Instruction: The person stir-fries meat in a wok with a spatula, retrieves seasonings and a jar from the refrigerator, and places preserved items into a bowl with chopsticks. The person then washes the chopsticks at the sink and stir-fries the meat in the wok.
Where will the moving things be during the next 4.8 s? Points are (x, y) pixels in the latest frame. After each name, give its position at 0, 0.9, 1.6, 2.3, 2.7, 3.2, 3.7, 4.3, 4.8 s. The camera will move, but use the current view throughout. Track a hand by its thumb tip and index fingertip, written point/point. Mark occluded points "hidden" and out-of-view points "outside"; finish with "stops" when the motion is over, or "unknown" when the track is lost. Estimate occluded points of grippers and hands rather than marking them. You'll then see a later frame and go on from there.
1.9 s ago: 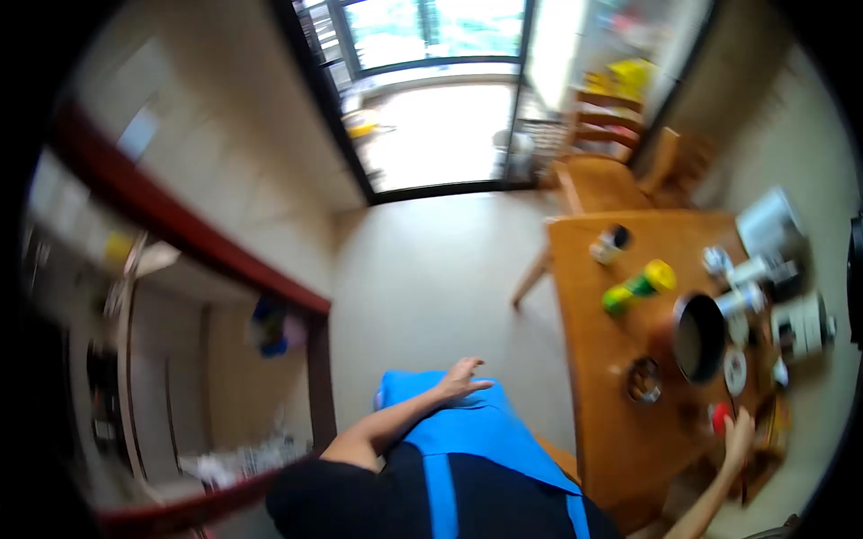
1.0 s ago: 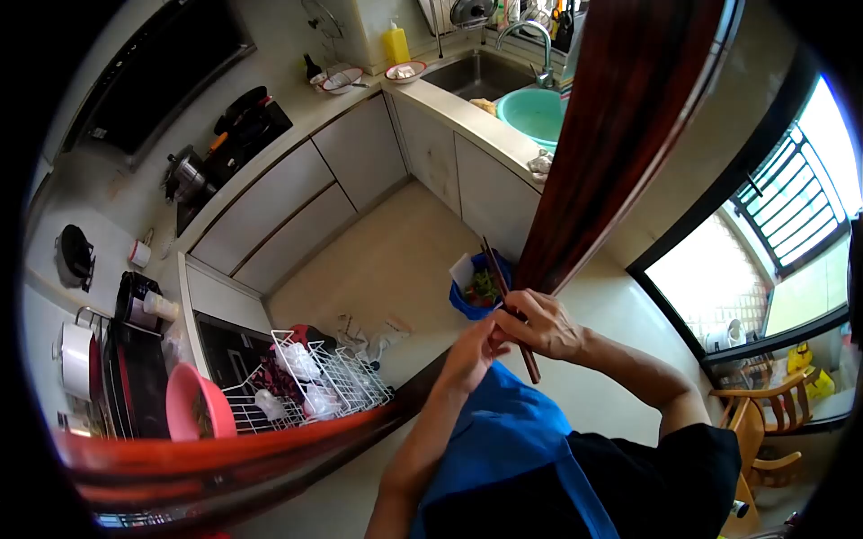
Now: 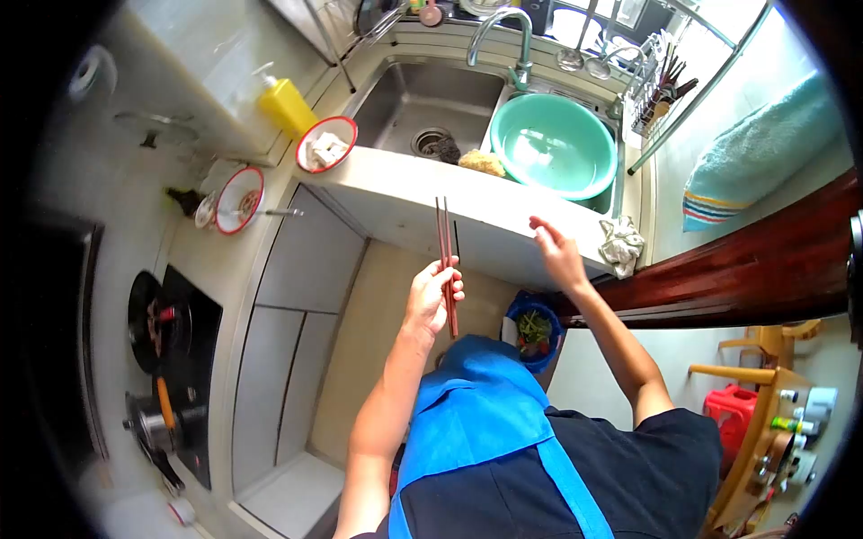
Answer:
pair of dark brown chopsticks: (446, 267) (464, 119) (451, 110) (461, 110) (452, 102) (482, 85) (594, 101) (685, 66) (699, 53)
left hand: (447, 264)/(454, 258) (464, 113)/(470, 115) (450, 106)/(455, 115) (459, 104)/(466, 113) (450, 106)/(456, 112) (467, 98)/(472, 105) (561, 105)/(564, 100) (672, 70)/(669, 64) (688, 50)/(686, 44)
right hand: (538, 232)/(531, 222) (478, 84)/(482, 83) (448, 79)/(457, 87) (466, 88)/(471, 83) (469, 73)/(467, 77) (508, 61)/(505, 78) (597, 96)/(597, 98) (693, 62)/(694, 70) (706, 50)/(706, 57)

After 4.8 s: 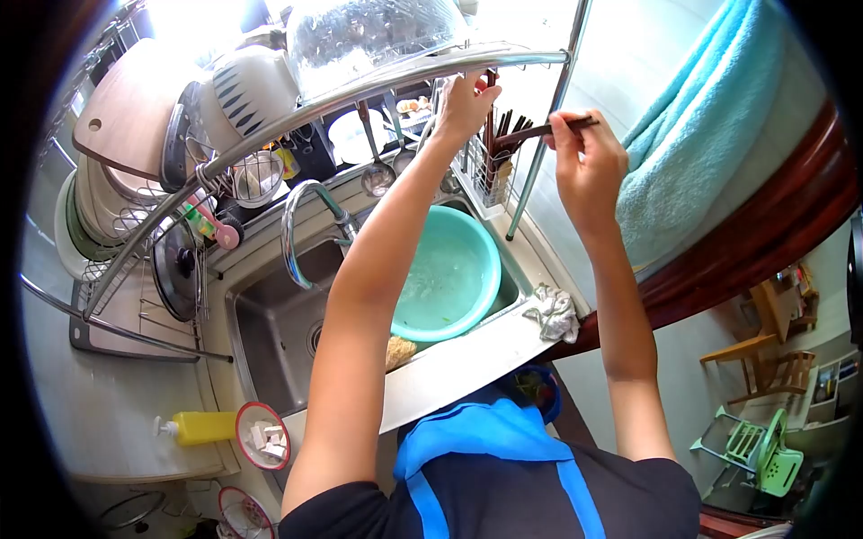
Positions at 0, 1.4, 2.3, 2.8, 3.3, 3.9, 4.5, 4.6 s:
light blue towel with striped edge: (701, 121) (659, 215) hidden hidden hidden hidden hidden hidden
left hand: (500, 93)/(491, 82) (711, 159)/(671, 128) (440, 459)/(396, 456) outside outside outside unknown
right hand: (555, 120)/(557, 126) (595, 217)/(591, 201) (382, 491)/(374, 484) outside unknown

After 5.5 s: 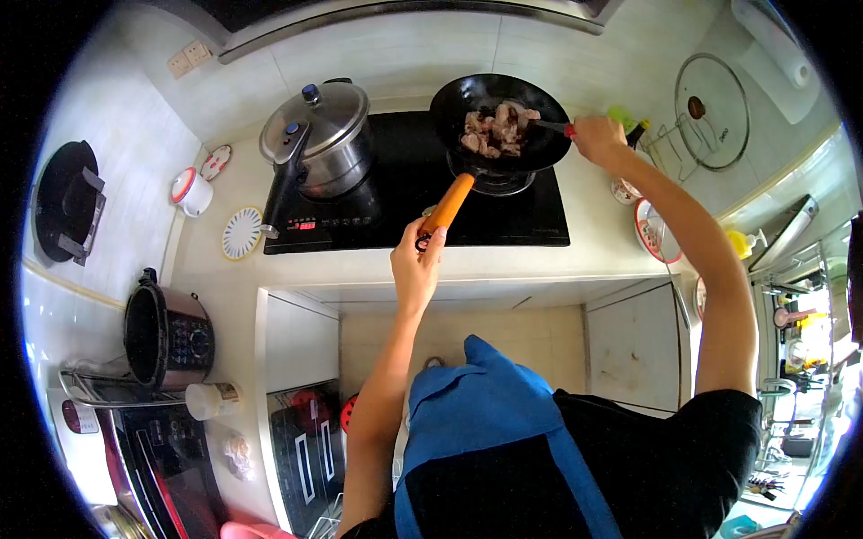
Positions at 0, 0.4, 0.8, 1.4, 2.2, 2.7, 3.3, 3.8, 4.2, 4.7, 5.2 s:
metal spatula with red handle: (542, 124) (504, 86) (537, 105) (510, 87) (528, 112) (525, 114) (536, 110) (529, 115) (558, 95) (554, 95) (548, 119)
left hand: (443, 228)/(434, 221) (444, 229)/(435, 222) (444, 230)/(434, 220) (443, 230)/(433, 221) (444, 230)/(434, 221) (443, 231)/(433, 222) (446, 230)/(435, 221) (424, 238)/(423, 226) (425, 300)/(424, 297) (425, 347)/(423, 345) (434, 350)/(433, 348)
right hand: (578, 139)/(584, 135) (538, 96)/(537, 90) (582, 114)/(574, 102) (558, 99)/(557, 93) (580, 122)/(576, 115) (572, 134)/(570, 128) (579, 133)/(577, 128) (570, 137)/(568, 129) (594, 112)/(590, 106) (590, 84)/(599, 83) (588, 120)/(592, 128)

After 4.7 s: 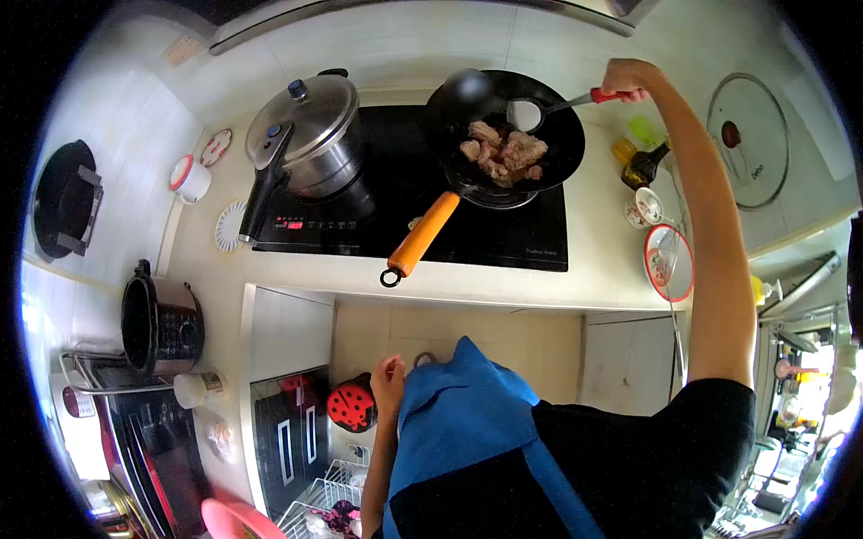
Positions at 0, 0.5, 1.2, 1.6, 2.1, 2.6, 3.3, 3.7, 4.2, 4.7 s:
metal spatula with red handle: (566, 104) (557, 131) (580, 149) (580, 148) (582, 144) (589, 115) (589, 125) (592, 118) (587, 111) (570, 135)
left hand: (400, 362)/(399, 359) (409, 366)/(409, 363) (427, 369)/(426, 365) (428, 368)/(426, 364) (434, 363)/(433, 360) (428, 367)/(426, 363) (429, 367)/(429, 363) (423, 368)/(423, 365) stops
right hand: (610, 95)/(621, 95) (604, 136)/(608, 146) (635, 168)/(629, 176) (634, 171)/(634, 161) (640, 154)/(624, 135) (636, 120)/(631, 108) (645, 146)/(639, 132) (633, 137)/(635, 129) (636, 129)/(637, 117) (617, 151)/(616, 147)

